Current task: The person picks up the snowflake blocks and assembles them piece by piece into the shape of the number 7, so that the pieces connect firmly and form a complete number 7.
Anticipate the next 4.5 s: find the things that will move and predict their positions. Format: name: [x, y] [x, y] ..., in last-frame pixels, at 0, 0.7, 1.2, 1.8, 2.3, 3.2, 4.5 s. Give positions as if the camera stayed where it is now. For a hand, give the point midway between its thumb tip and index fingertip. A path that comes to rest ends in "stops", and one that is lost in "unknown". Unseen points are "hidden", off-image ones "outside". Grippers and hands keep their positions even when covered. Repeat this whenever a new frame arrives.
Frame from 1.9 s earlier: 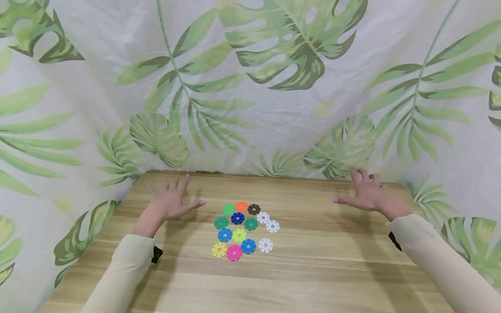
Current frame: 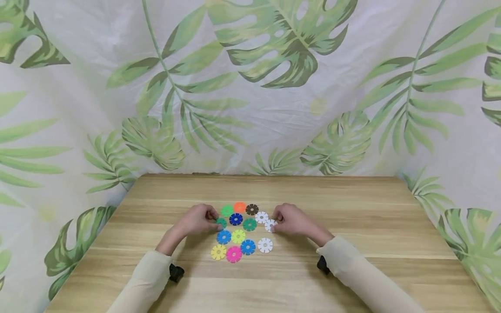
teal green snowflake block: [221, 224] [221, 224] [232, 222] [251, 226] [257, 233] [260, 241] [263, 249]
white snowflake block: [271, 225] [272, 226] [271, 225] [269, 226] [272, 231] [272, 238] [272, 245]
left hand: [211, 223] [210, 223] [219, 219] [239, 224] [245, 230] [248, 237] [252, 244]
right hand: [264, 225] [265, 226] [265, 223] [263, 227] [265, 232] [265, 238] [266, 248]

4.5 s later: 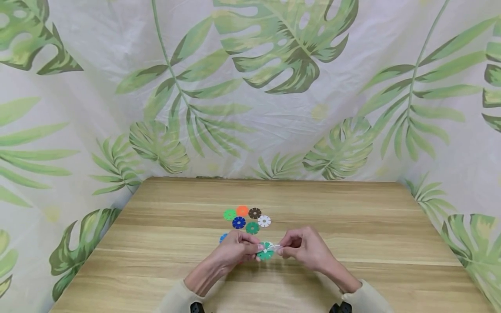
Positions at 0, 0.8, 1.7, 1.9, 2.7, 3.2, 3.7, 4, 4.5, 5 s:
teal green snowflake block: [265, 251] [268, 248] [285, 234] [286, 233] [286, 230] [284, 232] [283, 235] [282, 236] [280, 235] [278, 235]
white snowflake block: [275, 248] [279, 245] [297, 234] [297, 232] [296, 230] [296, 231] [294, 234] [293, 235] [291, 235] [289, 234]
white snowflake block: [265, 221] [265, 221] [265, 221] [265, 221] [270, 229] [267, 231] stops
left hand: [255, 247] [257, 240] [257, 219] [257, 220] [258, 223] [255, 229] [257, 232] stops
right hand: [269, 250] [272, 246] [289, 234] [289, 233] [288, 231] [287, 233] [285, 236] [285, 237] [283, 236] [281, 235]

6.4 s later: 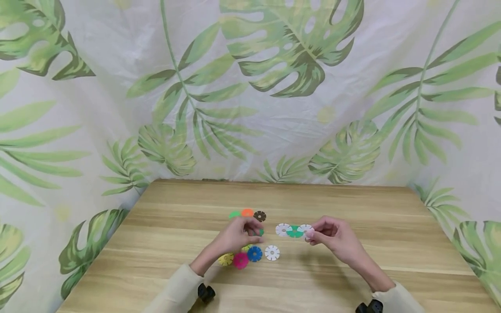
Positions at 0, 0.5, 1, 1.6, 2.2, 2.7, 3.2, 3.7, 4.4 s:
teal green snowflake block: [295, 231] [298, 231] [295, 233] [294, 233] [292, 233] [289, 238] [286, 241] [284, 237] [286, 235]
white snowflake block: [306, 230] [310, 231] [306, 232] [306, 232] [303, 232] [300, 237] [298, 241] [295, 237] [297, 232]
white snowflake block: [283, 230] [286, 230] [284, 232] [283, 231] [281, 232] [278, 235] [274, 239] [273, 236] [275, 234]
right hand: [297, 232] [301, 232] [298, 233] [297, 233] [295, 233] [292, 239] [290, 245] [287, 239] [288, 235]

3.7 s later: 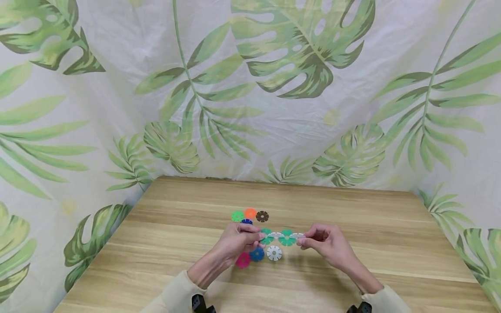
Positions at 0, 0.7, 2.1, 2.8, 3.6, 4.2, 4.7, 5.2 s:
teal green snowflake block: [287, 237] [289, 235] [312, 220] [309, 224] [304, 230] stops
white snowflake block: [298, 237] [300, 233] [324, 221] [321, 225] [316, 230] [315, 230] stops
white snowflake block: [276, 236] [278, 234] [301, 216] [298, 220] [293, 227] [292, 228] stops
teal green snowflake block: [266, 237] [269, 236] [291, 215] [288, 220] [282, 227] [282, 228] [280, 230] [278, 231]
white snowflake block: [274, 252] [274, 252] [275, 253] [274, 238] [267, 226] [267, 226] [268, 228] [269, 230]
left hand: [255, 232] [257, 232] [266, 251] [263, 235] [254, 224] [255, 225] [256, 227] [257, 230]
right hand: [291, 240] [292, 235] [315, 223] [312, 226] [307, 231] stops

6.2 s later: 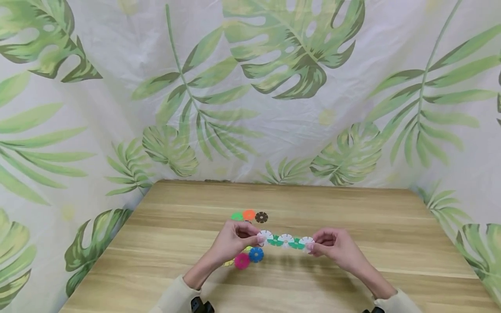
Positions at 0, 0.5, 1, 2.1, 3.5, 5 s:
teal green snowflake block: [297, 243] [292, 257] [298, 238] [298, 236] [295, 234] [289, 227]
white snowflake block: [308, 243] [299, 263] [303, 248] [304, 246] [300, 243] [293, 236]
white snowflake block: [286, 240] [283, 248] [292, 229] [294, 226] [291, 222] [286, 216]
teal green snowflake block: [276, 241] [276, 241] [287, 221] [288, 217] [285, 214] [283, 206]
white snowflake block: [265, 237] [267, 233] [281, 210] [284, 207] [281, 203] [280, 198]
bright light green snowflake block: [237, 217] [237, 217] [237, 217] [238, 218] [242, 214] [282, 240]
left hand: [253, 237] [257, 228] [243, 209] [230, 218] [230, 214] [270, 242]
right hand: [299, 244] [292, 259] [297, 245] [297, 244] [293, 240] [286, 234]

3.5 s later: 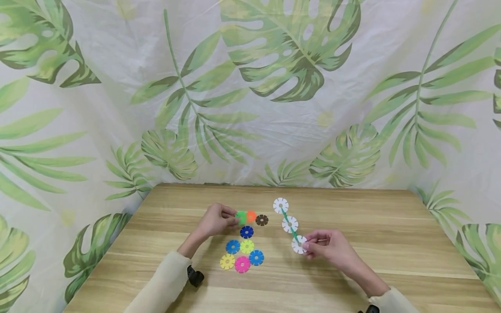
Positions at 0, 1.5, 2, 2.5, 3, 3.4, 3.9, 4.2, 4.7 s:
teal green snowflake block: [295, 236] [289, 229] [287, 228] [288, 230] [288, 228] [285, 230] [293, 228] stops
white snowflake block: [300, 245] [293, 238] [290, 236] [291, 239] [291, 237] [289, 240] [296, 237] stops
white snowflake block: [290, 224] [285, 218] [284, 216] [285, 219] [284, 217] [281, 219] [289, 215] stops
teal green snowflake block: [285, 216] [282, 208] [281, 207] [282, 209] [282, 208] [278, 209] [286, 206] stops
white snowflake block: [280, 205] [279, 200] [278, 199] [280, 201] [279, 199] [274, 199] [282, 196] stops
bright light green snowflake block: [241, 217] [281, 242] [282, 239] [283, 241] [283, 239] [280, 243] [286, 240] stops
left hand: [229, 217] [270, 245] [270, 243] [272, 245] [271, 243] [268, 246] [233, 241] [227, 244] [226, 244]
right hand: [293, 243] [285, 236] [283, 237] [285, 239] [284, 237] [283, 239] [289, 236] stops

